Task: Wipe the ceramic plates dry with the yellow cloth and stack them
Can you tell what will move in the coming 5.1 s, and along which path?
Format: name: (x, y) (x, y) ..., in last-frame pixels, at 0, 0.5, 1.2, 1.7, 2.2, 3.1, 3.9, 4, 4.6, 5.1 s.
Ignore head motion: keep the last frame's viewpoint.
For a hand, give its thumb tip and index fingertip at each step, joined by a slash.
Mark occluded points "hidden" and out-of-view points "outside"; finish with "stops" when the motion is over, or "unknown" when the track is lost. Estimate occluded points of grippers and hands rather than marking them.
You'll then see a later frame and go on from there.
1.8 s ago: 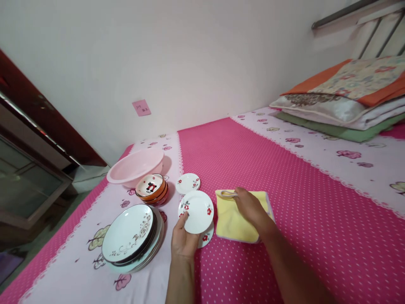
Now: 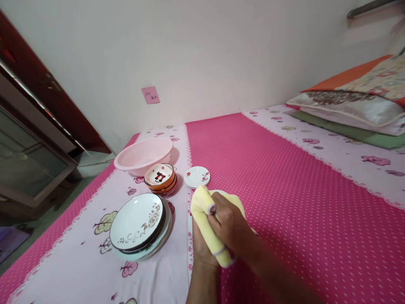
yellow cloth with purple trim: (210, 225) (226, 230) (227, 214) (254, 209) (258, 184) (239, 230) (239, 222) (246, 228) (230, 210) (243, 213)
small white plate with red flowers: (214, 211) (208, 214) (215, 218) (214, 215) (224, 221) (227, 238) (218, 214) (224, 220) (215, 199) (223, 207)
left hand: (202, 206)/(216, 202) (189, 207)/(203, 195) (198, 205)/(213, 195) (191, 207)/(203, 197) (201, 204)/(217, 198) (229, 215)/(228, 204) (202, 204)/(205, 202) (209, 207)/(213, 207) (203, 202)/(203, 202) (213, 206)/(211, 212)
right hand: (214, 211)/(209, 212) (226, 212)/(219, 213) (230, 195)/(226, 198) (254, 187)/(259, 190) (256, 184)/(255, 186) (226, 213)/(227, 211) (231, 207)/(227, 206) (238, 211)/(234, 212) (226, 203)/(217, 196) (239, 203)/(230, 201)

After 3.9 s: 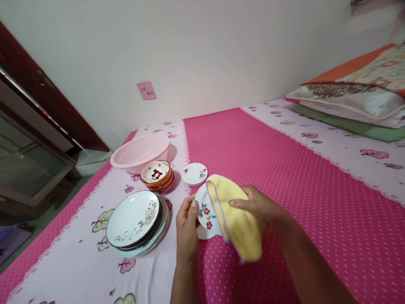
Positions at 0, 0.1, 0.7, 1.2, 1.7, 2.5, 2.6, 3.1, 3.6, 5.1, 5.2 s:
yellow cloth with purple trim: (235, 218) (242, 223) (226, 206) (239, 209) (236, 213) (250, 228) (249, 226) (242, 225) (241, 225) (254, 223) (254, 223)
small white plate with red flowers: (214, 210) (220, 216) (211, 195) (219, 204) (208, 192) (196, 199) (195, 198) (195, 193) (194, 173) stops
left hand: (198, 200)/(201, 198) (204, 204)/(209, 204) (198, 199)/(199, 199) (209, 203)/(207, 209) (197, 200)/(197, 203) (188, 203)/(182, 212) (188, 203)/(182, 212) (188, 197)/(183, 205) (183, 175)/(184, 177) (184, 189)/(204, 170) (169, 192)/(189, 172)
right hand: (227, 203)/(223, 202) (233, 207)/(230, 208) (222, 200)/(213, 192) (234, 200)/(226, 197) (234, 208)/(224, 201) (241, 202)/(239, 202) (240, 201)/(240, 201) (238, 198)/(236, 194) (238, 196)/(236, 194) (225, 183)/(220, 186) (209, 194)/(208, 201)

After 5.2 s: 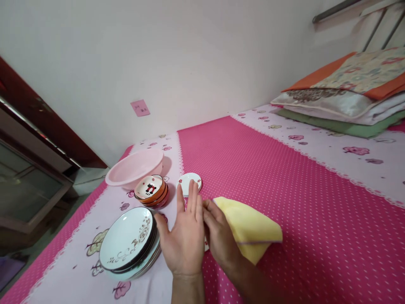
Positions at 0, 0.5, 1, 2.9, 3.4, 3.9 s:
left hand: (159, 209)/(179, 186) (146, 217)/(169, 190) (149, 216)/(169, 191) unknown
right hand: (198, 207)/(198, 214) (191, 222)/(190, 228) (195, 220)/(191, 228) (169, 259)/(161, 267) (167, 263)/(162, 266) (160, 288)/(162, 290)

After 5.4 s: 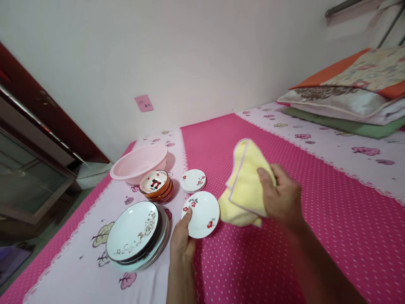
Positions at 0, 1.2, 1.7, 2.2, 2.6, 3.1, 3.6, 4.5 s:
yellow cloth with purple trim: (246, 186) (205, 228) (223, 228) (258, 204) (215, 231) (218, 229) (220, 229) (230, 243)
small white plate with red flowers: (201, 214) (206, 206) (204, 209) (202, 212) (201, 211) (208, 215) (202, 209) (221, 240)
left hand: (193, 208)/(194, 205) (193, 222)/(209, 216) (198, 213)/(205, 204) (181, 206)/(191, 196) (188, 205)/(205, 195) (197, 205)/(212, 198) (183, 207)/(197, 192) (211, 212)/(217, 211)
right hand: (256, 172)/(254, 176) (205, 211)/(199, 210) (227, 196)/(231, 200) (245, 177)/(243, 178) (209, 240)/(195, 210) (212, 204)/(201, 193) (220, 201)/(219, 195) (212, 219)/(214, 212)

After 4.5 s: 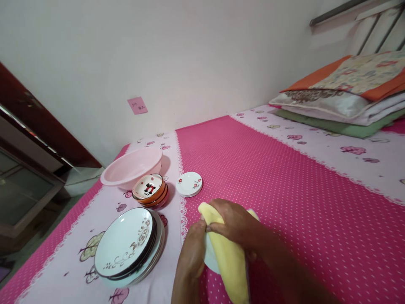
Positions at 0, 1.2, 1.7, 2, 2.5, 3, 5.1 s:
yellow cloth with purple trim: (229, 249) (238, 247) (210, 240) (229, 238) (215, 240) (234, 218) (233, 218)
small white plate with red flowers: (220, 247) (214, 241) (187, 220) (207, 222) (192, 220) (211, 202) (199, 201)
left hand: (208, 217)/(215, 215) (205, 216)/(209, 216) (173, 214)/(172, 209) (188, 210)/(190, 210) (173, 213)/(182, 218) (206, 212)/(204, 219) (191, 213)/(192, 210)
right hand: (210, 224)/(211, 216) (224, 223)/(218, 221) (202, 217)/(198, 211) (217, 212)/(210, 204) (210, 218)/(198, 209) (226, 201)/(220, 193) (229, 192)/(219, 203)

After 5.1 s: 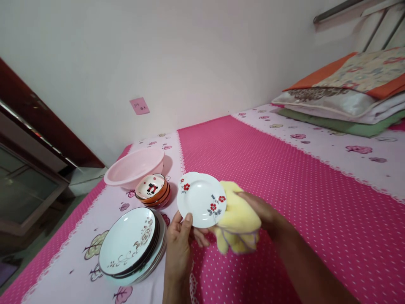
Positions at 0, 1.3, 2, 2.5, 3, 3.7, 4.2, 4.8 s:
yellow cloth with purple trim: (235, 218) (222, 225) (217, 239) (225, 242) (232, 245) (243, 216) (253, 213) (251, 212)
small white plate with red flowers: (201, 200) (202, 200) (193, 196) (225, 207) (206, 202) (195, 205) (192, 189) (189, 184)
left hand: (194, 212)/(195, 210) (201, 212)/(198, 204) (190, 211)/(188, 205) (210, 217)/(215, 212) (199, 213)/(200, 214) (193, 212)/(190, 218) (189, 197)/(187, 201) (182, 189)/(183, 191)
right hand: (231, 192)/(221, 202) (216, 192)/(213, 192) (211, 233)/(204, 228) unknown

